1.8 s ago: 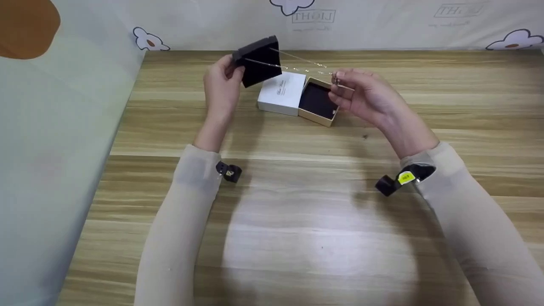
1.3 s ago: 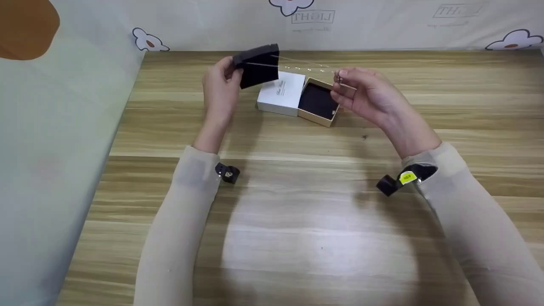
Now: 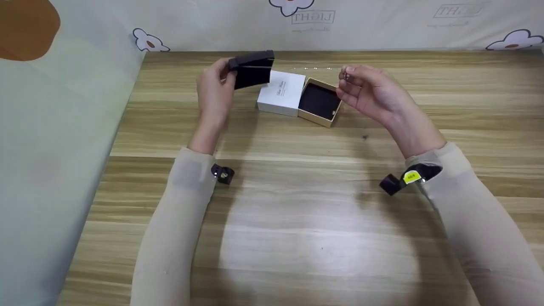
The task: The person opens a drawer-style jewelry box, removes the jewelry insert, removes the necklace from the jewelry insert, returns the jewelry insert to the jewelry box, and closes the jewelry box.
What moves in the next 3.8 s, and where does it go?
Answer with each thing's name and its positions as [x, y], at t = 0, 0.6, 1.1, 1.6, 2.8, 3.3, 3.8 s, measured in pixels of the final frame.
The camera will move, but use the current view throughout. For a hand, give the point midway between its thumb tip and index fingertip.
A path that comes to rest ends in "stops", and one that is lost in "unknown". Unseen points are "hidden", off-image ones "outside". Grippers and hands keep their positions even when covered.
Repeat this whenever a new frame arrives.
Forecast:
black foam jewelry insert: [252, 69] [251, 70] [250, 73] [245, 73] [242, 76] [240, 77] [225, 77]
silver pendant necklace: [311, 69] [314, 68] [320, 67] [319, 66] [317, 65] [315, 58] [352, 67]
left hand: [232, 70] [231, 71] [231, 72] [227, 71] [225, 74] [222, 75] [207, 76]
right hand: [341, 74] [345, 73] [348, 72] [350, 68] [348, 66] [345, 61] [367, 45]

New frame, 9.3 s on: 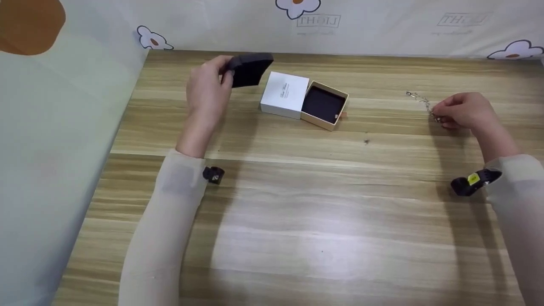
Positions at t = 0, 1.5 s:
black foam jewelry insert: [249, 69] [283, 64]
left hand: [230, 68] [263, 65]
right hand: [429, 114] [362, 89]

